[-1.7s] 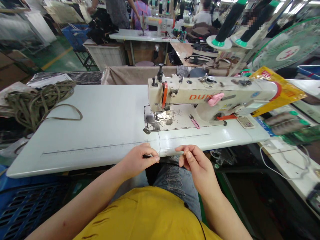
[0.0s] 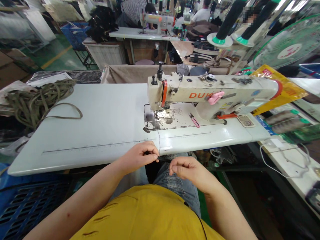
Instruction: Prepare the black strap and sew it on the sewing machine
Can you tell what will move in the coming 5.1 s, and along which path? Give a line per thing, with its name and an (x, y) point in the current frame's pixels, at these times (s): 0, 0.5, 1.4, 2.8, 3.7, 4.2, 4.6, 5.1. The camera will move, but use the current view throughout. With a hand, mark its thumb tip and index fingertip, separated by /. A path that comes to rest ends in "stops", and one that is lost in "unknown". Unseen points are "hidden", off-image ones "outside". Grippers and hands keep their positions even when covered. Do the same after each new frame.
black strap: (165, 159) (164, 162) (159, 154) (171, 162) (165, 159) (170, 161) (171, 160) (162, 177)
left hand: (156, 157)/(157, 161) (165, 163)/(154, 167) (146, 145)/(147, 152) (152, 156)/(159, 153) (155, 165)/(169, 158) (154, 161)/(166, 157) (155, 157)/(157, 158) (168, 157)/(171, 173)
right hand: (171, 167)/(171, 174) (172, 163)/(174, 171) (222, 160)/(223, 161) (185, 164)/(180, 165) (169, 163)/(165, 163) (181, 155)/(179, 158) (184, 150)/(185, 153) (172, 165)/(173, 166)

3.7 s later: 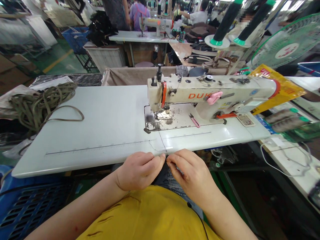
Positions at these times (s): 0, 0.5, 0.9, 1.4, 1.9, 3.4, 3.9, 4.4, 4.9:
black strap: (166, 159) (171, 160) (172, 159) (163, 176) (187, 172) (169, 157) (170, 152) (172, 149) (171, 148)
left hand: (156, 164)/(170, 157) (155, 161)/(166, 156) (156, 157)/(158, 158) (169, 156)/(172, 172) (196, 174)/(202, 168) (134, 132)/(132, 129) (137, 128)/(137, 126) (142, 128)/(141, 127) (141, 128)/(141, 127)
right hand: (170, 162)/(166, 163) (182, 154)/(179, 157) (184, 149)/(186, 153) (173, 163)/(174, 165) (194, 179)/(192, 172) (205, 180)/(200, 181) (203, 169)/(202, 174) (209, 171)/(206, 176) (209, 169)/(205, 175)

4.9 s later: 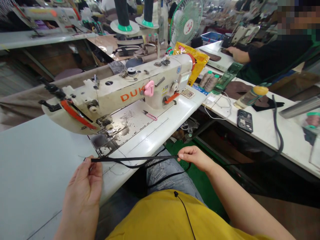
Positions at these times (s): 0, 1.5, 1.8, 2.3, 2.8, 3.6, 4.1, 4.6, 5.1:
black strap: (138, 159) (172, 160) (172, 161) (174, 162) (173, 162) (174, 163) (174, 162) (175, 163) (188, 157)
left hand: (91, 160)/(87, 160) (132, 155)/(132, 153) (136, 155)/(132, 156) (138, 156)/(133, 155) (136, 157)/(134, 155) (139, 156)/(135, 156) (135, 154)/(136, 154) (135, 153)/(134, 152) (131, 158)/(133, 156)
right hand: (178, 155)/(178, 160) (214, 165)/(209, 166) (213, 166)/(208, 166) (211, 166)/(207, 165) (210, 166)/(206, 165) (209, 165)/(205, 166) (209, 165)/(205, 165) (209, 165)/(206, 165) (224, 154)/(219, 155)

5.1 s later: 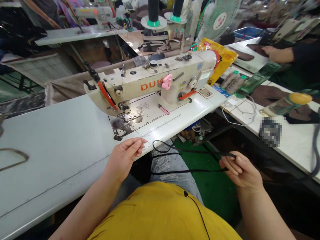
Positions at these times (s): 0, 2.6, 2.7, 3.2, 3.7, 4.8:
black strap: (195, 153) hidden (112, 149) (127, 154) (128, 147) (127, 147)
pink thread snips: (163, 109) (163, 109) (163, 109) (163, 109) (163, 109) (159, 119)
left hand: (142, 139)/(143, 140) (86, 179)/(96, 174) (97, 177)/(109, 181) (122, 158)/(129, 141) (133, 155)/(123, 133) (132, 157)/(120, 133)

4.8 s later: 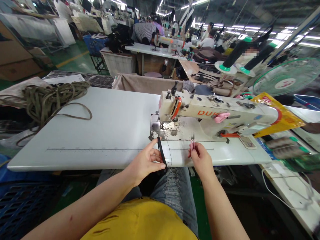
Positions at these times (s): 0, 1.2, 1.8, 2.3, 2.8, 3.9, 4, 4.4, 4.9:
black strap: (162, 153) (162, 152) (162, 153) (156, 156) (155, 162) (132, 147) (131, 146) (132, 146) (145, 146)
pink thread snips: (193, 143) (170, 163) (180, 160) (198, 141) (198, 141) (196, 141) (194, 140) (187, 135) (189, 138)
left hand: (167, 166)/(159, 138) (168, 166)/(161, 137) (166, 166)/(160, 138) (160, 154)/(162, 147) (159, 149)/(157, 135) (139, 148)/(144, 136) (139, 147)/(143, 135) (134, 139)/(137, 128) (150, 134)/(158, 128)
right hand: (193, 149)/(189, 147) (171, 166)/(171, 167) (179, 162)/(179, 165) (181, 154)/(181, 141) (165, 180)/(157, 174) (194, 142)/(197, 137) (195, 141)/(196, 139) (188, 138)/(188, 136) (146, 152)/(144, 149)

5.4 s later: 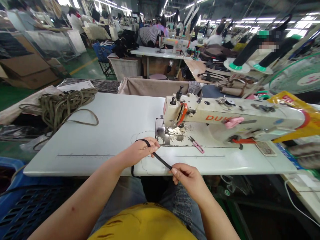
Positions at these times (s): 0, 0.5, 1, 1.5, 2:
black strap: (159, 158) (163, 155) (164, 148) (164, 139) (165, 137)
left hand: (157, 147)/(156, 153) (164, 153)/(162, 153) (160, 139)/(161, 140) (162, 130)/(162, 127) (165, 125)/(167, 120)
right hand: (171, 169)/(171, 174) (173, 167)/(171, 168) (172, 163)/(169, 159) (170, 154)/(165, 151) (170, 151)/(164, 146)

